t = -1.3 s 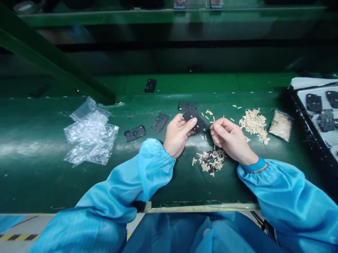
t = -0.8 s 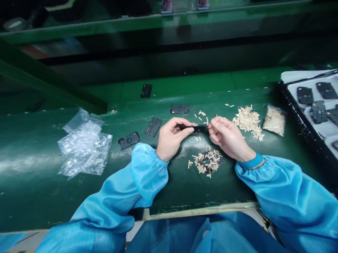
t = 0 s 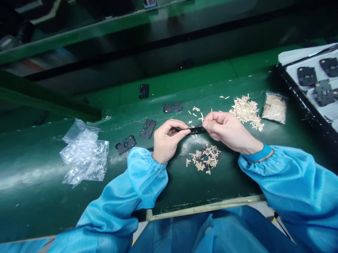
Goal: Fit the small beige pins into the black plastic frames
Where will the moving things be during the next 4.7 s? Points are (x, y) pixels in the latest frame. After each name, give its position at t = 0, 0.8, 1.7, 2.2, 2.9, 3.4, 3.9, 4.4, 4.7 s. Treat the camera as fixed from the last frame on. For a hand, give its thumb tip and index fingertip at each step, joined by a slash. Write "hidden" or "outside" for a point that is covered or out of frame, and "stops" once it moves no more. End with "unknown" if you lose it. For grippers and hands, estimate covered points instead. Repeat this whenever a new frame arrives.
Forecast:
black plastic frame: (192, 130) (192, 131) (188, 130) (191, 129) (242, 65) stops
black plastic frame: (144, 91) (144, 91) (144, 91) (144, 91) (144, 91) (169, 83) (186, 123) (180, 119) (181, 120)
left hand: (191, 130)/(185, 128) (190, 132)/(183, 131) (192, 131)/(186, 131) (191, 130)/(188, 128) (181, 118)/(185, 120) (174, 89)/(171, 84) (188, 121)/(186, 122) (183, 121)/(184, 118) (186, 121)/(185, 118)
right hand: (200, 124)/(207, 128) (200, 123)/(206, 128) (201, 125)/(195, 127) (199, 118)/(194, 126) (193, 129)/(192, 129) (198, 122)/(197, 126) (196, 153)/(197, 151) (188, 161)/(190, 162) (196, 130)/(198, 131)

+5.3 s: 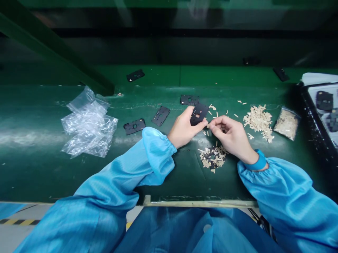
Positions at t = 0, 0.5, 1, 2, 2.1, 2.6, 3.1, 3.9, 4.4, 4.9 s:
black plastic frame: (199, 115) (198, 115) (197, 111) (204, 116) (205, 118) (204, 116) (198, 112) (204, 114) (203, 113) (207, 119)
small beige and black piece: (208, 126) (207, 125) (210, 124) (209, 125) (210, 125) (208, 124) (214, 121) (215, 122) (210, 127) (209, 132)
right hand: (210, 126)/(211, 128) (210, 126)/(211, 129) (215, 126)/(215, 128) (209, 126)/(211, 129) (210, 127)/(211, 128) (209, 124)/(210, 127) (217, 123)/(218, 124) (216, 123)/(217, 124) (212, 127)/(215, 130) (212, 134)/(216, 135)

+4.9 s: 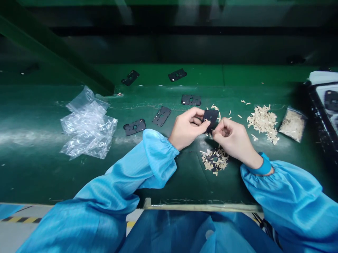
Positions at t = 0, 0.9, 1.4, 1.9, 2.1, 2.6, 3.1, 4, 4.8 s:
left hand: (211, 124)/(208, 118) (211, 122)/(207, 120) (210, 118)/(203, 114) (211, 121)/(201, 120) (208, 121)/(199, 121) (208, 122)/(200, 121) (208, 121)/(199, 122) (211, 120)/(200, 121) (212, 120)/(201, 120)
right hand: (215, 135)/(219, 136) (210, 132)/(216, 134) (216, 125)/(217, 127) (213, 130)/(216, 131) (214, 132)/(216, 131) (215, 132)/(216, 133) (214, 132)/(217, 132) (211, 128)/(216, 131) (215, 130)/(220, 133)

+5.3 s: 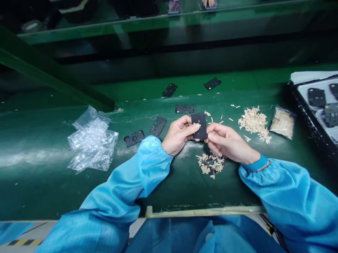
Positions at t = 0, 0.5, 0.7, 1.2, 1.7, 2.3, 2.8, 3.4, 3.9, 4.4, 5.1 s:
right hand: (209, 135)/(208, 136) (208, 136)/(211, 137) (210, 133)/(209, 135) (202, 140)/(208, 136) (206, 131)/(210, 137) (203, 132)/(207, 133) (206, 132)/(208, 133) (207, 131)/(211, 127) (211, 132)/(212, 128) (212, 133)/(214, 129) (212, 134)/(215, 125)

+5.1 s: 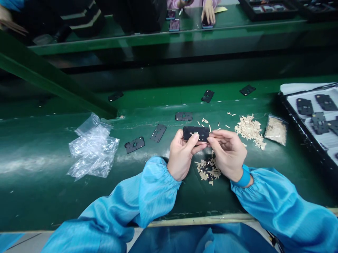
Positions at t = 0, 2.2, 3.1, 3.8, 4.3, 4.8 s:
black plastic frame: (196, 134) (199, 97) stops
black plastic frame: (208, 96) (224, 90) (185, 136) (197, 149) (188, 138) (183, 136)
small beige and black piece: hidden hidden hidden (205, 150) (200, 144) (197, 144)
left hand: (201, 133)/(193, 134) (196, 135)/(199, 128) (192, 127)/(190, 127) (203, 156)/(204, 146) (201, 140)/(197, 140) (200, 138)/(194, 133)
right hand: (209, 140)/(212, 132) (224, 93)/(224, 93) (204, 165)/(204, 165) (205, 150)/(209, 151) (207, 144)/(201, 145) (197, 145)/(201, 144)

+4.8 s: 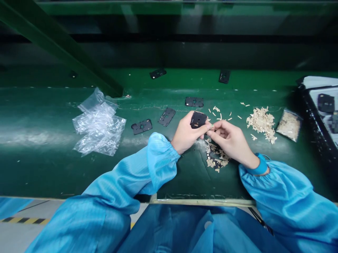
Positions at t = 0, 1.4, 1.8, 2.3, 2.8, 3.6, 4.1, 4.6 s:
small beige and black piece: (208, 131) (211, 130) (210, 130) (211, 130) (214, 126) (212, 128) stops
left hand: (213, 125)/(205, 120) (211, 128)/(205, 121) (212, 129)/(204, 123) (213, 129)/(205, 121) (206, 123)/(203, 112) (202, 120)/(201, 110) (212, 127)/(209, 118) (210, 127)/(208, 117)
right hand: (208, 132)/(212, 132) (214, 130)/(215, 133) (214, 131)/(214, 134) stops

